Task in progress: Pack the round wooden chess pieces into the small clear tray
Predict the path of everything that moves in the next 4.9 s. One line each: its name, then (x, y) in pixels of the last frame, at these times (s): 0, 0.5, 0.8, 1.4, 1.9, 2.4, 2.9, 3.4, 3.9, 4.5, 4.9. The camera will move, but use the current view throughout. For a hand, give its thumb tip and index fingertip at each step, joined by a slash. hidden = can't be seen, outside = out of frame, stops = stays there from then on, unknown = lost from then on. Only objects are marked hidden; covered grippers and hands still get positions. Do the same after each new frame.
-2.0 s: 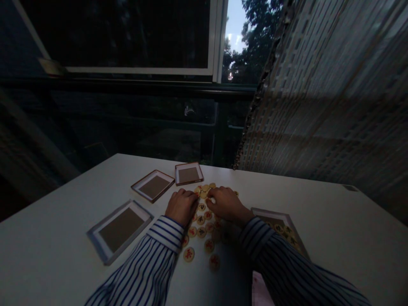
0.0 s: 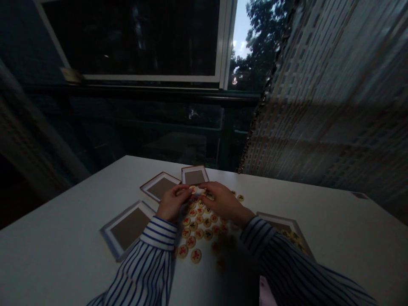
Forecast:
left hand: (193, 189)/(190, 187) (190, 191)/(189, 191) (192, 203)/(193, 199) (184, 198)/(184, 199) (179, 202)/(179, 203) (179, 203)/(179, 203) (179, 202)/(179, 203) (179, 202)/(179, 203) (182, 198)/(181, 199) (184, 196)/(186, 195) (193, 194)/(193, 188)
right hand: (202, 197)/(199, 187) (195, 191)/(193, 186) (196, 188)/(196, 187) (195, 193)/(195, 190) (194, 194)/(194, 193) (204, 191)/(198, 190) (205, 198)/(202, 198) (206, 200)/(203, 198) (206, 195)/(206, 198) (202, 191)/(199, 190) (199, 186)/(197, 188)

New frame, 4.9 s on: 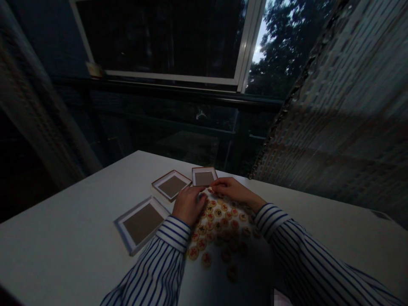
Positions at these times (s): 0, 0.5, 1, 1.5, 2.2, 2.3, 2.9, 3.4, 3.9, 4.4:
round wooden chess piece with black character: hidden hidden hidden hidden hidden hidden hidden hidden (225, 194) (225, 181)
left hand: (206, 196)/(206, 189) (208, 192)/(207, 190) (202, 187)/(201, 188) (198, 186)/(198, 187) (196, 186)/(196, 187) (196, 187)/(196, 188) (217, 193)/(216, 191) (226, 196)/(226, 195) (226, 196)/(226, 196) (228, 181)/(226, 183)
right hand: (213, 189)/(210, 190) (211, 189)/(207, 192) (207, 194)/(202, 188) (211, 193)/(209, 188) (212, 196)/(212, 197) (213, 197)/(213, 197) (236, 181)/(232, 176) (247, 185)/(242, 179) (242, 180)/(238, 175) (243, 178)/(237, 174)

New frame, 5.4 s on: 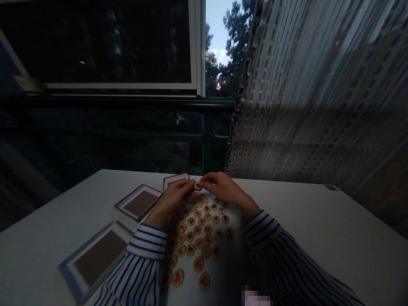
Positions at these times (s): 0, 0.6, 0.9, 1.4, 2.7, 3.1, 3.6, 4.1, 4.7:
round wooden chess piece with black character: (198, 186) (202, 186) (211, 190) (230, 203) (250, 195) (250, 200) (247, 200) (248, 202) (248, 198)
left hand: (197, 182)/(199, 186) (201, 182)/(203, 187) (210, 186)/(212, 191) (231, 197)/(231, 202) (254, 197)/(248, 196) (251, 196)/(248, 195) (247, 198)/(243, 191) (249, 199)/(245, 194) (245, 196)/(241, 191)
right hand: (200, 183)/(199, 186) (206, 184)/(203, 187) (216, 188)/(212, 191) (235, 201)/(230, 203) (255, 198)/(248, 198) (255, 200)/(247, 199) (253, 200)/(246, 196) (254, 200)/(245, 198) (252, 204)/(244, 193)

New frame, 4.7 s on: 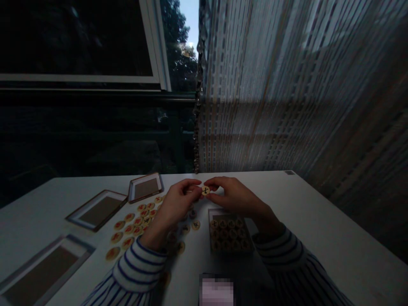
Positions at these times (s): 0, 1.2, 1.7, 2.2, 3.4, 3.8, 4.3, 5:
round wooden chess piece with black character: (206, 190) (212, 200) (217, 208) (215, 212) (211, 213) stops
left hand: (203, 188)/(202, 184) (200, 199)/(203, 192) (199, 204)/(202, 197) (200, 205)/(201, 199) (201, 208)/(201, 204) stops
right hand: (208, 195)/(203, 186) (216, 203)/(214, 200) (223, 210)/(221, 209) (219, 212)/(219, 209) (216, 210)/(218, 211) stops

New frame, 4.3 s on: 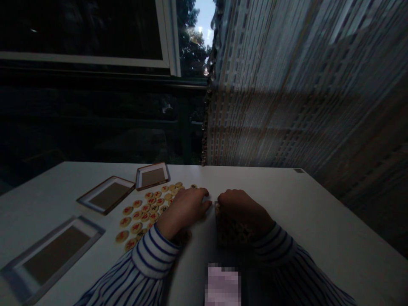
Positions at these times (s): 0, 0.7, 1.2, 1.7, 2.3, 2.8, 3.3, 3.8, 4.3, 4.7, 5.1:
round wooden chess piece with black character: hidden hidden hidden hidden hidden (201, 191) (201, 191) (201, 191) (202, 192) (207, 192) (215, 194)
left hand: (210, 202)/(208, 196) (210, 202)/(208, 198) (210, 202)/(208, 198) (204, 198)/(203, 196) (203, 196)/(202, 193) (198, 194)/(199, 190) (194, 203)/(199, 201) (199, 204)/(203, 202) (201, 201)/(202, 200) (208, 195)/(209, 190) (216, 197)/(218, 190)
right hand: (222, 203)/(225, 204) (223, 203)/(222, 204) (223, 204)/(222, 205) (224, 203)/(221, 204) (223, 204)/(221, 205) (228, 200)/(223, 198) (230, 190)/(227, 187) (230, 193)/(226, 189) (230, 193)/(226, 189) (231, 190)/(228, 187) (228, 191)/(226, 193)

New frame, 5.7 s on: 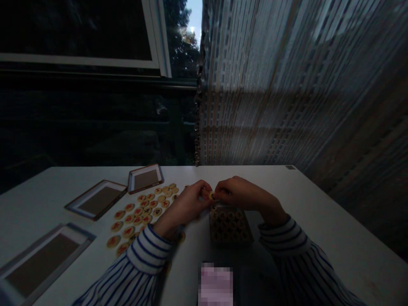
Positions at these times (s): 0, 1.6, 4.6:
round wooden chess piece with black character: (212, 196) (221, 196) hidden
left hand: (214, 201)/(213, 194) (207, 193)/(208, 187) (210, 202)/(206, 205)

